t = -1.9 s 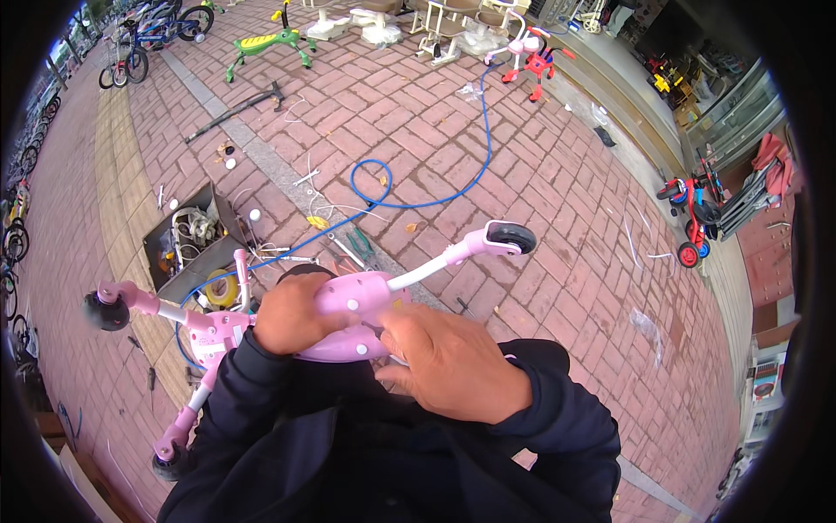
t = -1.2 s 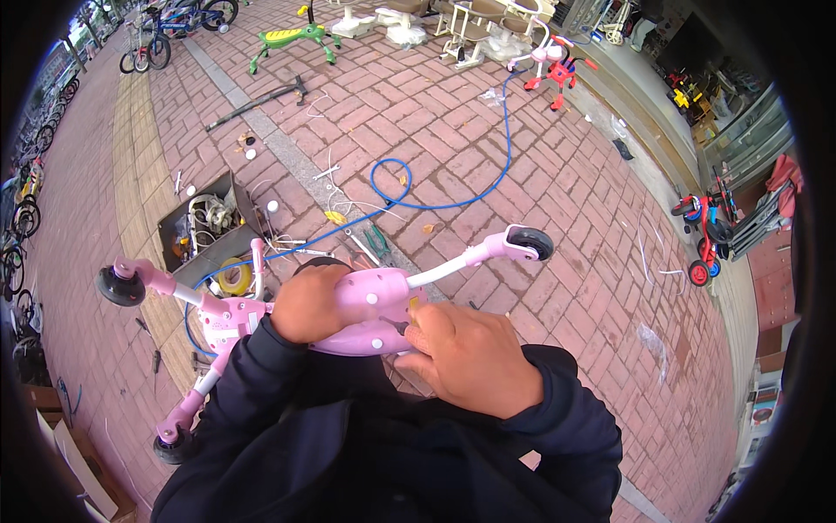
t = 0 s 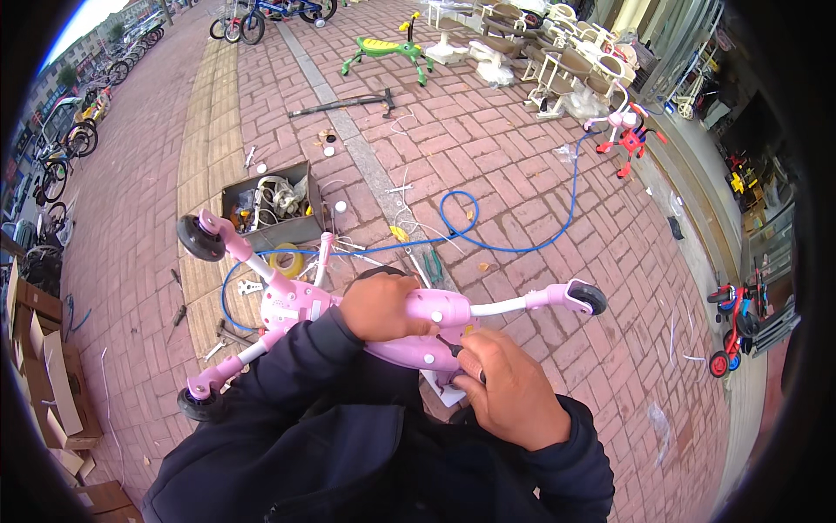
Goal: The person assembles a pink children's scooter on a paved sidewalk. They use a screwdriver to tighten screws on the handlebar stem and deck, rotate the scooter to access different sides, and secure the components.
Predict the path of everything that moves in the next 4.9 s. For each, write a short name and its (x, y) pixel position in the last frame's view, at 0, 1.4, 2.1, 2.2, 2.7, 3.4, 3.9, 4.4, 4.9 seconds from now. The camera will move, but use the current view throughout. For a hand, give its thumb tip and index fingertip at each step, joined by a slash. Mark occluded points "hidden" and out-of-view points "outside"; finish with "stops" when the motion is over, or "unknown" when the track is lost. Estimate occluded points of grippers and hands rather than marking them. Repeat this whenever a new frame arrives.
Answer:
pink children's scooter: (405, 343) (398, 321) (376, 334) (383, 329) (390, 317) (423, 318) (418, 313) stops
screwdriver: (457, 350) hidden (439, 396) (448, 390) (445, 366) (509, 368) (519, 384) stops
left hand: (435, 331)/(413, 298) (397, 300)/(399, 284) (394, 286)/(371, 284) (383, 265)/(374, 249) (374, 252)/(362, 243) (380, 347)/(406, 274) (377, 367)/(369, 363) (335, 318)/(323, 280) (329, 299)/(326, 276)
right hand: (447, 378)/(476, 360) (449, 386)/(455, 345) (467, 336)/(436, 345) (490, 325)/(454, 337) (499, 299)/(465, 313) (521, 300)/(495, 314) (504, 337)/(505, 348) (506, 319)/(499, 330) (509, 321)/(499, 334)

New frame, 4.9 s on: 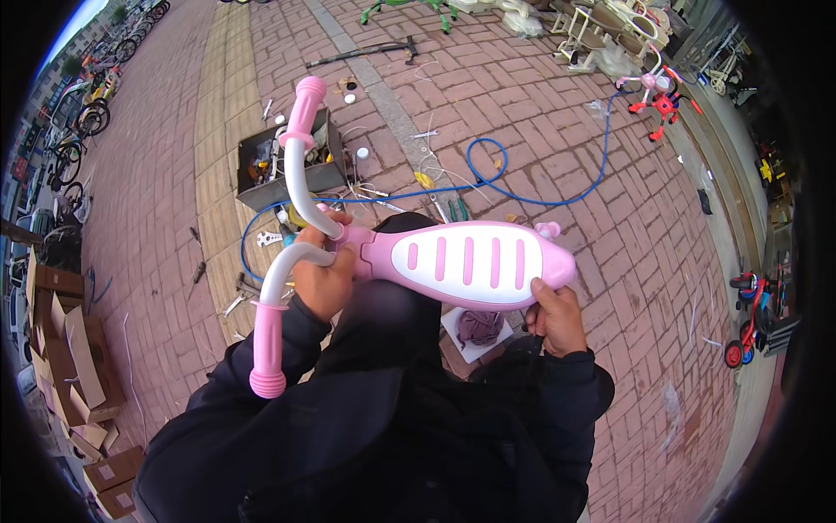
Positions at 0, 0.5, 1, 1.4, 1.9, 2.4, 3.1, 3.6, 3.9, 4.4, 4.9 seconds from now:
pink children's scooter: (441, 260) (440, 262) (431, 261) (442, 228) (379, 9) (392, 51) (484, 169) (484, 178) (491, 188) (498, 200) (496, 192)
screwdriver: (538, 343) (537, 345) (534, 344) (520, 354) (508, 346) (669, 319) (519, 303) (513, 314) (507, 319) (520, 312) (525, 342)
left hand: (346, 246)/(343, 222) (345, 255)/(340, 221) (394, 334)/(404, 301) (411, 267)/(423, 202) (356, 75)/(365, 12) (347, 65)/(416, 45) (431, 165)/(500, 157) (433, 165)/(502, 165) (446, 173)/(508, 178) (474, 180)/(514, 197) (456, 174)/(507, 182)
right hand: (536, 276)/(525, 290) (534, 280)/(522, 292) (527, 284)/(518, 291) (502, 319)/(498, 303) (520, 297)/(510, 276) (709, 365)/(706, 330) (522, 346)/(552, 320) (511, 352)/(527, 321) (517, 360)/(514, 332) (526, 340)/(529, 315) (530, 370)/(537, 350)

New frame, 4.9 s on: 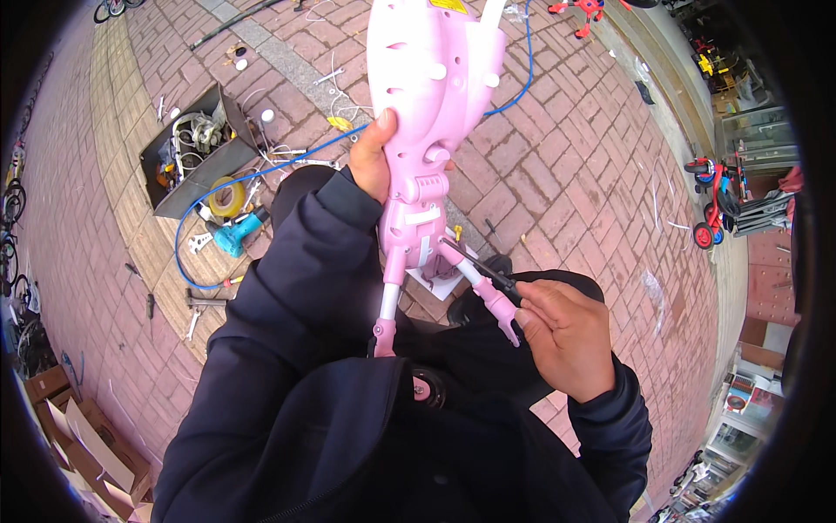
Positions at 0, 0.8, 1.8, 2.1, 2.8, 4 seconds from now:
pink children's scooter: (427, 118) (370, 103) (380, 105) (392, 108) (395, 113) (401, 115)
screwdriver: (507, 284) (491, 262) (498, 259) (455, 282) (430, 274) (460, 302)
left hand: (375, 110)/(436, 103) (283, 122)/(390, 67) (310, 120)/(388, 74) (333, 114)/(404, 83) (347, 110)/(407, 96) (356, 111)/(415, 100)
right hand: (521, 313)/(523, 289) (505, 307)/(505, 277) (512, 291)/(507, 257) (468, 318)/(462, 284) (439, 315)/(430, 280) (472, 332)/(470, 297)

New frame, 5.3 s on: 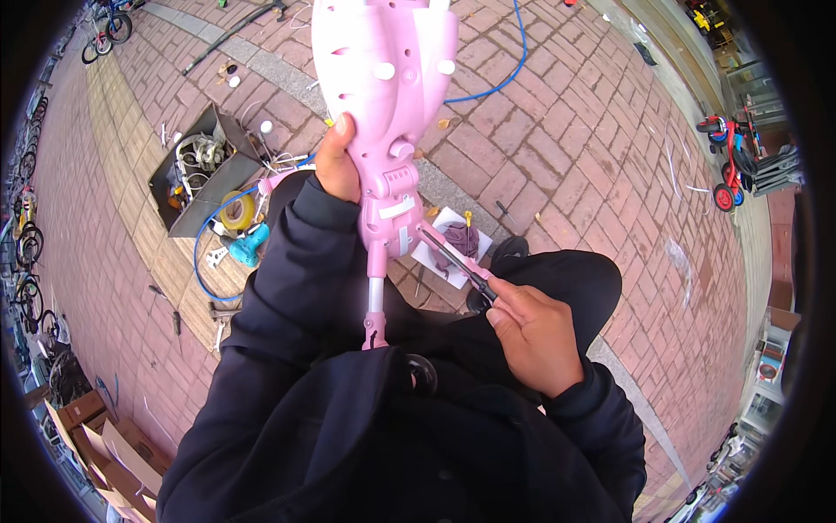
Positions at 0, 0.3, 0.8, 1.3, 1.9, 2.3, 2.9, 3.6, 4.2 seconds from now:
pink children's scooter: (387, 114) (385, 114) (382, 114) (383, 114) (385, 116) (394, 120) (392, 121) (364, 106) (337, 107)
screwdriver: (481, 285) (481, 282) (483, 281) (482, 282) (472, 278) (481, 280) (481, 283) (477, 282) (473, 254)
right hand: (495, 316)/(492, 283) (495, 312)/(493, 280) (497, 310)/(494, 278) (495, 310)/(493, 278) (503, 309)/(484, 284) (484, 310)/(484, 270) (482, 304)/(484, 272) (484, 309)/(488, 278) (481, 279)/(483, 249)

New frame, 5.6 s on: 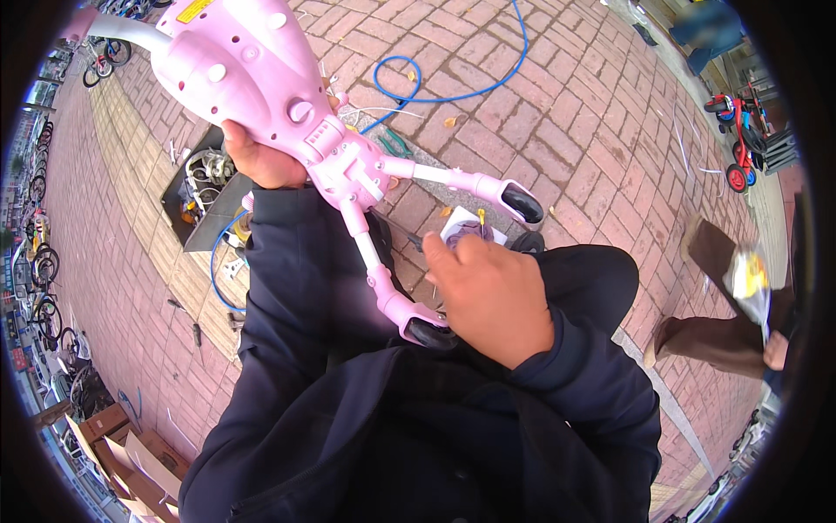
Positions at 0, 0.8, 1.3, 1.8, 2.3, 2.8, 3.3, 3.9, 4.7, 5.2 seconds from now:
pink children's scooter: (277, 94) (261, 105) (282, 100) (288, 106) (299, 105) (315, 102) (326, 100) (309, 92) (329, 97) (340, 100)
screwdriver: (418, 242) (417, 244) (447, 210) (423, 162) (406, 138) (432, 132) (439, 140) (411, 186) (407, 173) (412, 182)
left hand: (216, 125)/(265, 61) (209, 148)/(248, 71) (219, 138)/(275, 62) (221, 141)/(289, 60) (235, 138)/(300, 61) (258, 136)/(308, 66) (272, 130)/(324, 71) (255, 124)/(312, 67) (289, 121)/(345, 78) (305, 124)/(350, 94)
right hand: (440, 272)/(435, 242) (427, 272)/(428, 240) (456, 247)/(461, 199) (438, 198)/(441, 155) (450, 195)/(433, 143) (440, 164)/(450, 147) (448, 163)/(448, 129) (429, 212)/(428, 182) (418, 195)/(430, 178) (417, 208)/(417, 178)

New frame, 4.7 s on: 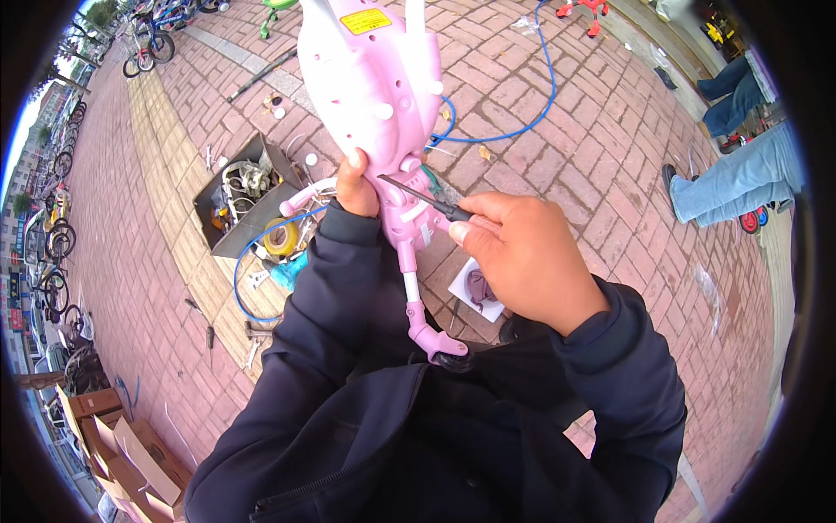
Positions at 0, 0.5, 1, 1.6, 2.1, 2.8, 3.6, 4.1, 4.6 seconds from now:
pink children's scooter: (385, 135) (394, 138) (389, 144) (375, 138) (368, 146) (379, 145) (387, 140) (393, 141) (386, 157)
screwdriver: (455, 213) (456, 220) (453, 220) (439, 222) (510, 205) (488, 155) (459, 114) (468, 122) (413, 163)
left hand: (352, 153)/(397, 117) (364, 157)/(401, 132) (358, 161)/(398, 134) (338, 161)/(381, 130) (331, 170)/(372, 120) (344, 172)/(394, 120) (345, 163)/(403, 117) (342, 156)/(403, 108) (325, 83)/(395, 63)
right hand: (463, 233)/(472, 219) (459, 244)/(459, 218) (457, 239)/(459, 208) (438, 239)/(435, 204) (528, 237)/(526, 202) (510, 196)/(501, 153) (490, 151)/(477, 101) (477, 166)/(487, 114) (446, 238)/(434, 187)

